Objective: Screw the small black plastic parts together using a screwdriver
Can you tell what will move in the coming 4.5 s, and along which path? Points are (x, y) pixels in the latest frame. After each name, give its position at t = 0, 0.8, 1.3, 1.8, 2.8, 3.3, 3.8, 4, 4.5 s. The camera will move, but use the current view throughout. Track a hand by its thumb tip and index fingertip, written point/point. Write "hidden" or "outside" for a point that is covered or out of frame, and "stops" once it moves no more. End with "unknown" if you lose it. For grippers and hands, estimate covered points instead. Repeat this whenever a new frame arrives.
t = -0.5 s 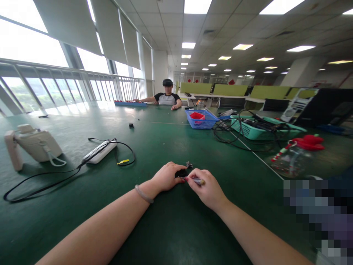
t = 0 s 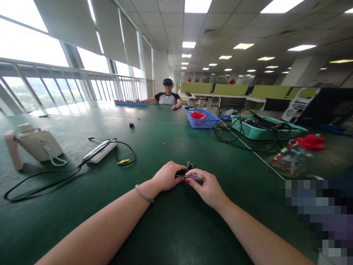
silver screwdriver: (191, 177) (196, 171) (195, 169) (207, 162) (203, 164) (203, 172) (205, 172) (204, 173) (202, 173)
black plastic housing: (181, 174) (181, 175) (181, 173) (181, 174) (180, 172) (180, 175) (182, 175) (168, 175) (130, 175)
left hand: (184, 179)/(188, 168) (186, 180)/(188, 169) (187, 176)/(190, 165) (176, 165)/(178, 163) (184, 176)/(183, 170) (187, 180)/(188, 171) (186, 179)/(190, 173) (181, 178)/(186, 174) (132, 178)/(141, 173)
right hand: (187, 178)/(185, 176) (196, 172)/(193, 170) (195, 171)/(193, 167) (207, 162)/(208, 159) (202, 164)/(203, 163) (204, 164)/(205, 165) (206, 163)/(206, 164) (205, 163)/(205, 164) (203, 163)/(203, 164)

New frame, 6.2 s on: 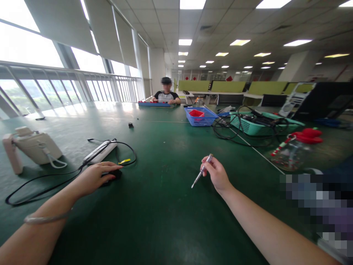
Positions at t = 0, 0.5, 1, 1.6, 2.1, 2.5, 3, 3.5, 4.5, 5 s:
black plastic housing: (115, 174) (115, 174) (115, 175) (116, 174) (115, 175) (117, 175) (117, 174) (115, 174) (165, 175) (183, 173)
flat black plastic cover: (104, 184) (100, 180) (98, 176) hidden hidden hidden hidden hidden hidden hidden
left hand: (117, 175)/(123, 167) (119, 180)/(122, 165) (103, 177)/(108, 167) (119, 174)/(124, 168) (122, 175)/(128, 170) (125, 176)/(130, 171) (125, 175)/(130, 170) (121, 176)/(126, 168) (168, 176)/(175, 171) (185, 177)/(190, 168)
right hand: (203, 161)/(204, 162) (203, 161)/(203, 162) (203, 161)/(203, 162) (203, 161)/(203, 162) (203, 161)/(203, 162) (203, 161)/(203, 162) (203, 161)/(203, 163) (203, 161)/(202, 163) (202, 163)/(201, 161) (199, 175)/(199, 168)

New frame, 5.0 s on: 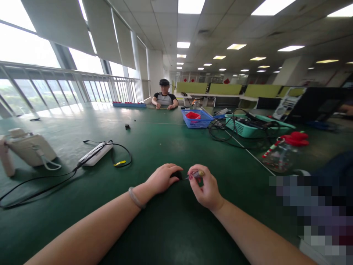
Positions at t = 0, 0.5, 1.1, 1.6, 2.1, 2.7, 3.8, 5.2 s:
silver screwdriver: (195, 175) (179, 196) (175, 192) (174, 194) (177, 190) (184, 178) (190, 170) (182, 183)
right hand: (190, 177)/(190, 170) (179, 200)/(173, 200) (176, 204)/(171, 205) (176, 202)/(169, 203) (179, 198)/(171, 199) (184, 181)/(178, 181) (191, 168)/(190, 169) (180, 184)/(178, 184)

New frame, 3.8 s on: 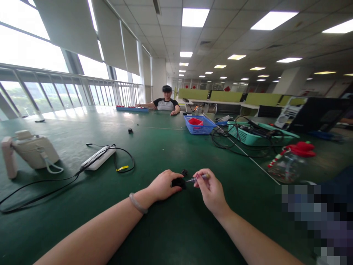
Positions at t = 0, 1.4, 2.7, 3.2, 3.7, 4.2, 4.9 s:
silver screwdriver: (196, 179) (188, 192) (195, 181) (195, 183) (194, 181) (203, 169) (200, 171)
left hand: (181, 189)/(184, 177) (181, 191)/(185, 176) (182, 191)/(186, 176) (182, 190)/(186, 177) (183, 187)/(187, 176) (173, 173)/(176, 164) (174, 176)/(177, 175)
right hand: (197, 176)/(196, 178) (186, 193)/(184, 193) (194, 181)/(191, 179) (196, 184)/(192, 179) (195, 183)/(191, 179) (203, 173)/(200, 169) (202, 172)/(199, 169)

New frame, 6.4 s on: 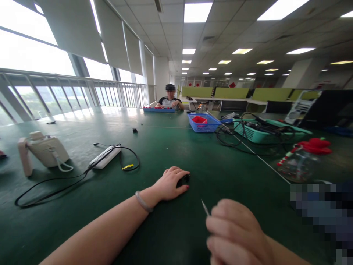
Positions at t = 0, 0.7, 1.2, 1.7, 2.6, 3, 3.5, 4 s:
silver screwdriver: (208, 215) (201, 187) (201, 187) (201, 187) (200, 189) stops
black plastic housing: (182, 181) (183, 182) (145, 181) (109, 183) stops
small black plastic insert: (187, 177) hidden hidden hidden (106, 173) (107, 174) stops
left hand: (188, 188)/(190, 174) (190, 186)/(192, 179) (150, 182)/(152, 178) unknown
right hand: (209, 239)/(212, 229) (206, 168)/(204, 172) (205, 170)/(202, 173) (205, 169)/(202, 172) (204, 169)/(201, 173) stops

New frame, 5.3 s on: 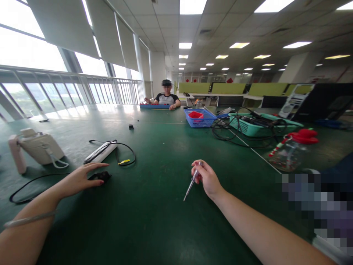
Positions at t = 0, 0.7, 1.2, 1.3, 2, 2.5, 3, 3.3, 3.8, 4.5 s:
silver screwdriver: (192, 182) (192, 182) (192, 181) (192, 181) (192, 182) (191, 181) (192, 183) (187, 204) (188, 201) (188, 200)
black plastic housing: (104, 177) (104, 177) (106, 174) (107, 174) (108, 174) (110, 169) (168, 180) (185, 179) (181, 177) (180, 177)
flat black plastic cover: (93, 178) (95, 166) hidden hidden hidden hidden hidden hidden hidden hidden
left hand: (103, 181)/(108, 165) (100, 167)/(100, 159) (109, 172)/(111, 165) (110, 172)/(112, 165) (111, 175)/(111, 166) (113, 172)/(114, 163) (166, 182)/(173, 175) (184, 181)/(189, 174) stops

